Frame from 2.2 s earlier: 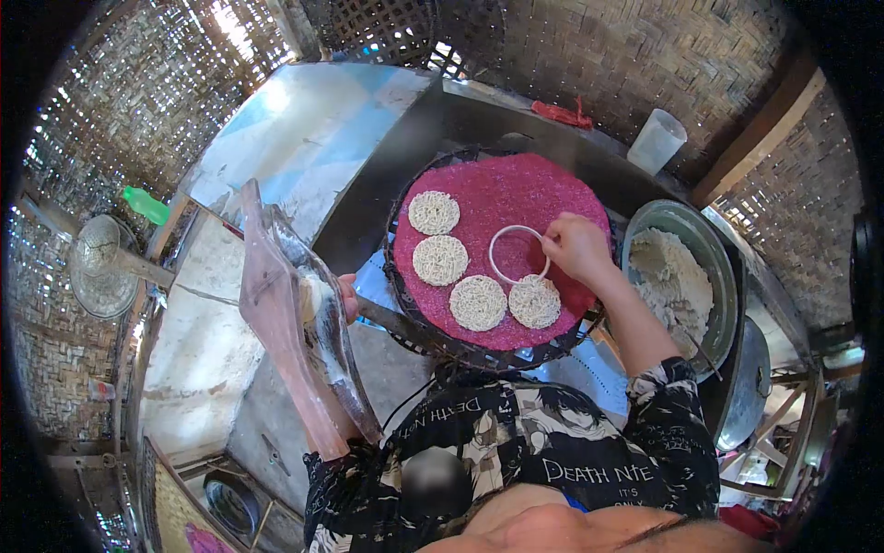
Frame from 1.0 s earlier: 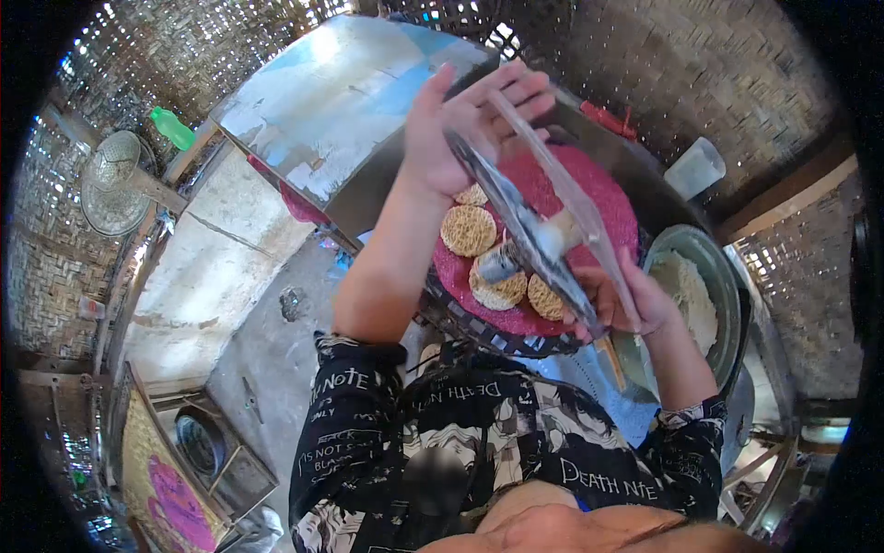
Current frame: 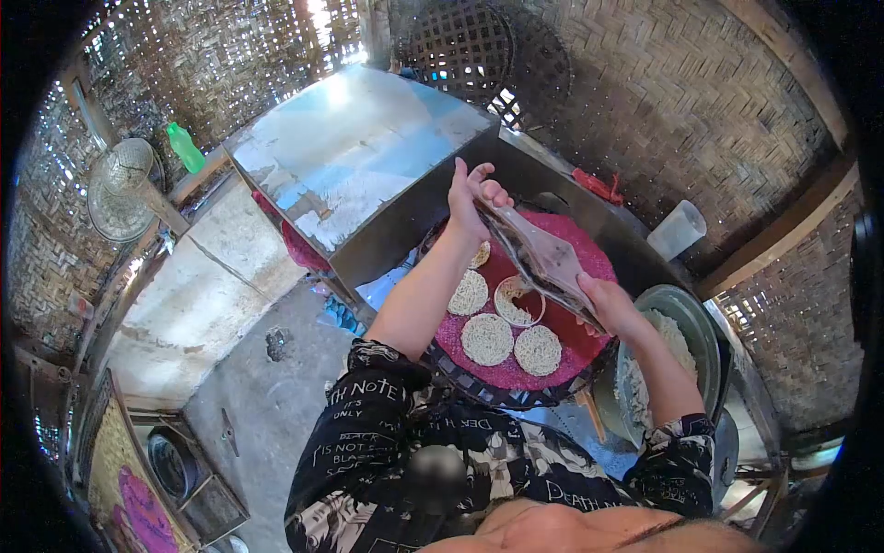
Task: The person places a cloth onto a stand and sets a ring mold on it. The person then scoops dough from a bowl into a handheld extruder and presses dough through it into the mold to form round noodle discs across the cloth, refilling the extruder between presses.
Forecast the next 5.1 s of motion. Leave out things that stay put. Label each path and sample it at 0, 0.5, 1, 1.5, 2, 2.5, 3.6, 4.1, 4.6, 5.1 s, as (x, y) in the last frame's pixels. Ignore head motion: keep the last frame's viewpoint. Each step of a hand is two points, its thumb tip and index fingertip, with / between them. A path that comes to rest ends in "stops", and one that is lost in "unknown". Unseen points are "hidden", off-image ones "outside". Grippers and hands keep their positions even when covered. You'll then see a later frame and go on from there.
white ring mold: (518, 301) (518, 301) (518, 301) (518, 301) (523, 299) (520, 301) (556, 338) stops
extruder barrel with wooden handles: (532, 274) (535, 294) (543, 295) (459, 263) (356, 319) (350, 322) (396, 302) (444, 301) (629, 404) (669, 454)
extruder plunger with wooden handles: (550, 257) (549, 284) (560, 286) (470, 248) (326, 302) (321, 306) (374, 271) (428, 262) (651, 428) (699, 497)
left hand: (457, 159)/(491, 167) (457, 181)/(492, 194) (470, 181)/(510, 192) (482, 238)/(483, 226) (362, 283)/(360, 287) (365, 292)/(354, 282) (399, 248)/(396, 197) (469, 228)/(477, 192) (603, 402)/(605, 387) (643, 440)/(660, 427)
right hand: (583, 275)/(576, 307) (579, 306)/(575, 334) (594, 309)/(586, 325) (554, 294)/(555, 294) (549, 300)/(554, 299) (547, 301)/(552, 299) (618, 334)/(616, 337) (567, 397)/(561, 396) (689, 400)/(725, 367) (733, 477)/(765, 440)

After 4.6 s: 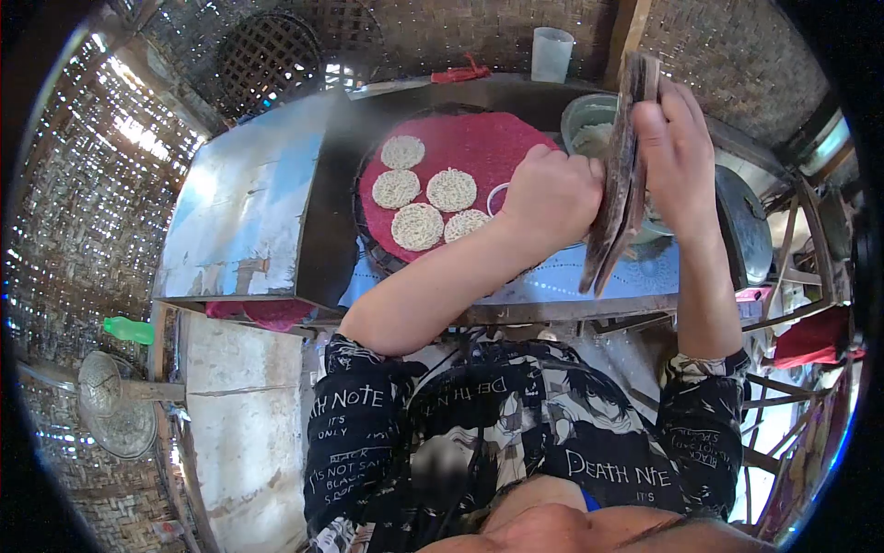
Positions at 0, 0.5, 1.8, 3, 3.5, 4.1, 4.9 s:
extruder barrel with wooden handles: (612, 180) (686, 199) (645, 132) (633, 153) (646, 158) (620, 151) (631, 140)
extruder plunger with wooden handles: (641, 166) (743, 211) (675, 158) (616, 203) (627, 201) (617, 207) (630, 202)
wooden-handled spatula: (681, 199) (681, 199) (694, 181) (727, 159) (741, 126) (761, 129) (760, 117)
left hand: (590, 196)/(580, 183) (654, 204)/(657, 184) (658, 147)/(648, 124) (637, 154)/(624, 144) (655, 155)/(642, 142) (635, 145)/(624, 133) (645, 151)/(641, 125)
right hand: (643, 114)/(648, 74) (754, 172)/(751, 126) (701, 190)/(701, 191) (737, 179)/(720, 175) (736, 138)/(725, 121) (738, 139)/(738, 132) (744, 126)/(747, 121)

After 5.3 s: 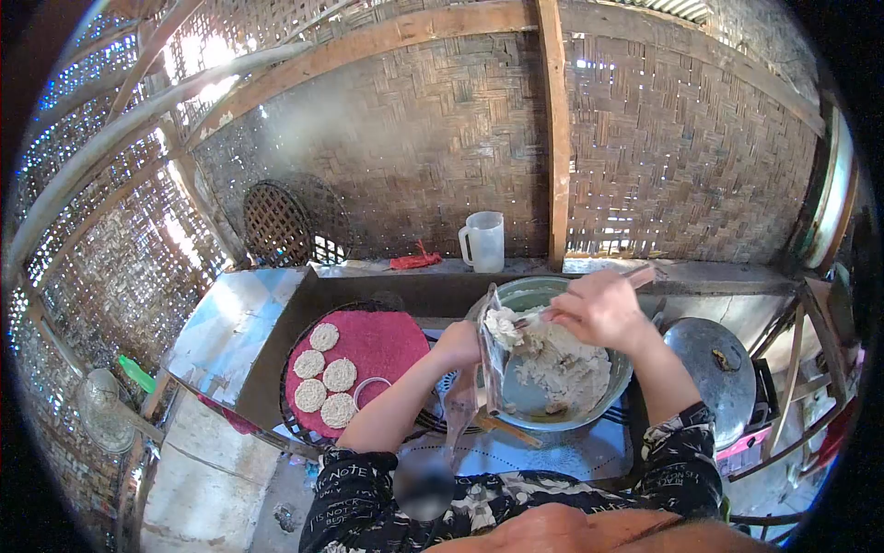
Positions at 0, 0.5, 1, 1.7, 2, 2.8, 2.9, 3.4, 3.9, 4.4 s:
extruder barrel with wooden handles: (490, 348) (469, 344) (479, 347) (457, 329) (486, 332) (480, 328) (458, 320) (359, 337) (360, 415) (348, 424)
extruder plunger with wooden handles: (461, 402) (450, 405) (450, 403) (465, 395) (485, 395) (483, 391) (478, 389) (467, 411) (430, 384) (370, 416)
wooden-handled spatula: (559, 310) (563, 305) (549, 319) (530, 345) (549, 332) (533, 360) (550, 356) (588, 389) stops
left hand: (495, 351)/(487, 338) (476, 344)/(469, 335) (482, 348)/(471, 342) (468, 334)/(467, 317) (490, 334)/(487, 317) (481, 326)/(480, 319) (471, 332)/(471, 320) (398, 366)/(403, 331) (380, 429)/(374, 398) (366, 438)/(355, 418)
right hand: (561, 319)/(568, 310) (577, 313)/(584, 302) (533, 333)/(547, 324) (544, 362)/(550, 357) (546, 339)/(557, 335) (548, 375)/(554, 367) (567, 376)/(571, 372) (507, 384)/(439, 405) (431, 394)/(417, 340) (375, 455)/(362, 374)

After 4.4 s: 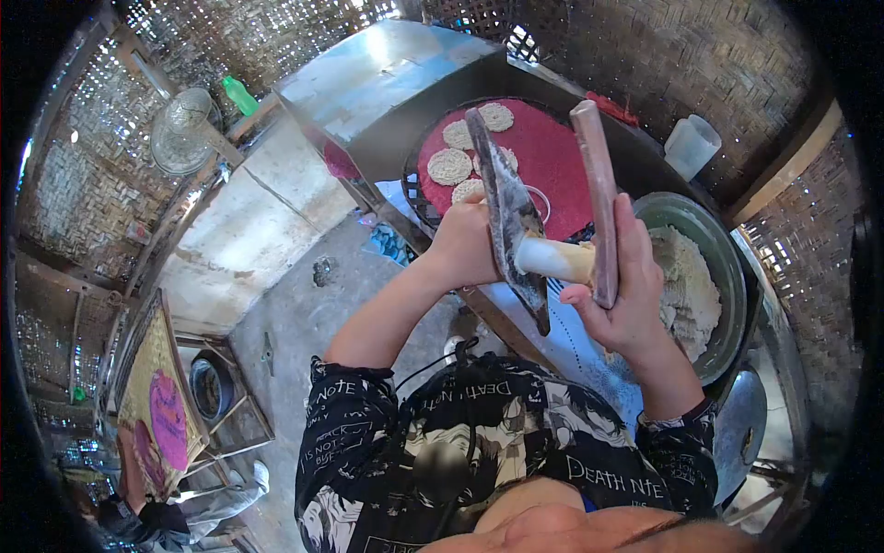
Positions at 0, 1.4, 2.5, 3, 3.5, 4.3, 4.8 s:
extruder barrel with wooden handles: (511, 228) (525, 172) (528, 180) (521, 180) (472, 160) (412, 173) (442, 161)
extruder plunger with wooden handles: (591, 249) (562, 153) (546, 167) (537, 171) (492, 150) (388, 155) (421, 140)
left hand: (520, 256)/(525, 227) (473, 67)/(504, 80) (471, 99)/(490, 120) (461, 101)/(485, 119) (497, 160)/(495, 142) (413, 146)/(416, 145) (440, 131)/(443, 137)
right hand: (556, 297)/(619, 193) (603, 172)/(572, 227) (570, 186)/(580, 222) (561, 192)/(574, 221) (538, 196)/(555, 157) (518, 224)/(555, 183) (521, 224)/(551, 184)

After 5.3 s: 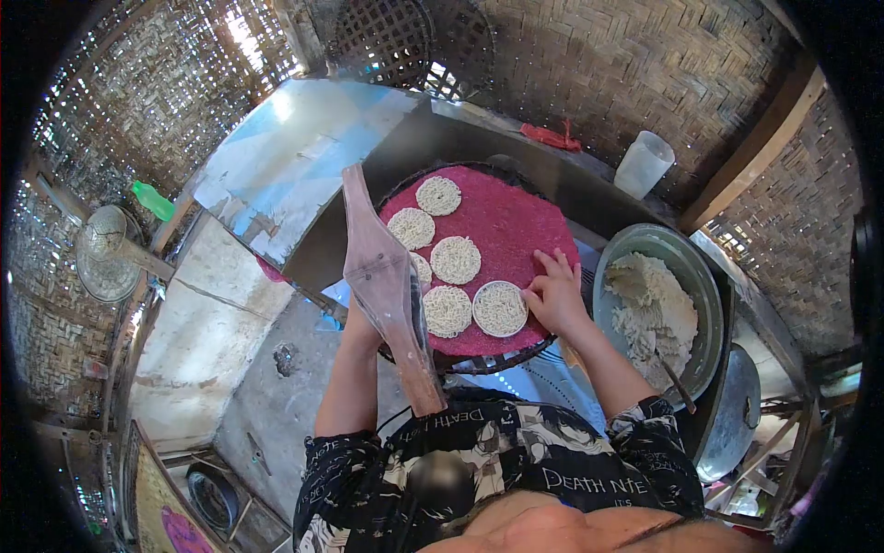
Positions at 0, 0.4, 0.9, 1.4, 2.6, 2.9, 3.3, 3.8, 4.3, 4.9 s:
white ring mold: (500, 308) (502, 310) (516, 252) (505, 255) (477, 292) (486, 285) stops
extruder barrel with wooden handles: (413, 297) (411, 298) (411, 294) (403, 294) (405, 331) (395, 333) (402, 295) (506, 277) (498, 280) (500, 260)
extruder plunger with wooden handles: (378, 276) (377, 278) (377, 273) (372, 273) (368, 305) (359, 312) (430, 277) (521, 257) (507, 262) (515, 242)
left hand: (398, 263)/(401, 262) (396, 266)/(398, 267) (398, 273)/(395, 263) (400, 275)/(395, 267) (397, 302)/(393, 294) (397, 315)/(386, 303) (432, 293)/(423, 273) (407, 165)/(455, 160) (393, 181)/(434, 183) (419, 168)/(474, 173)
right hand: (526, 296)/(533, 294) (529, 296)/(533, 295) (543, 248)/(548, 244) (567, 238)/(578, 226) (508, 292)/(525, 292) (507, 276)/(519, 276) (507, 284)/(506, 283) (563, 275)/(549, 314) (543, 282)/(545, 315) (550, 280)/(545, 303)

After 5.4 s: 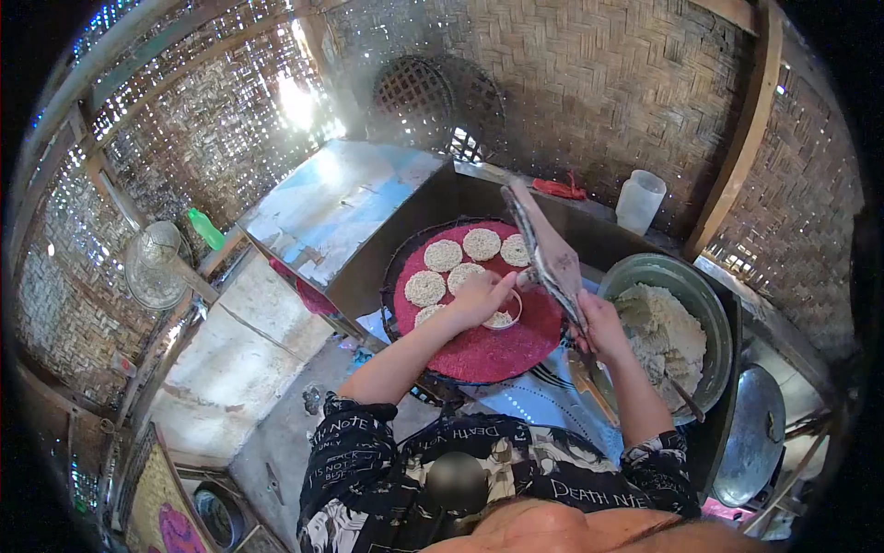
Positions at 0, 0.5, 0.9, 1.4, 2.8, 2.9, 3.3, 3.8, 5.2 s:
extruder barrel with wooden handles: (541, 270) (646, 316) (661, 363) (641, 282) (614, 281) (611, 293) (633, 328) (631, 327) (625, 286)
extruder plunger with wooden handles: (558, 259) (673, 293) (702, 391) (689, 308) (633, 327) (613, 341) (602, 345) (608, 351) (613, 346)
wooden-handled spatula: (684, 397) hidden hidden hidden (682, 393) (697, 381) (717, 346) (720, 336) (698, 325)
left hand: (515, 277)/(508, 279) (624, 334)/(623, 325) (634, 367)/(640, 356) (667, 290)/(667, 273) (628, 298)/(630, 284) (618, 301)/(621, 287) (637, 329)/(639, 309) (642, 325)/(641, 303) (636, 310)/(644, 287)
right hand: (581, 291)/(571, 315) (663, 295)/(681, 266) (722, 367)/(737, 340) (705, 353)/(711, 339) (693, 396)/(694, 398) (706, 390)/(701, 389) (728, 357)/(717, 351) (696, 340)/(694, 323) (703, 339)/(711, 332)

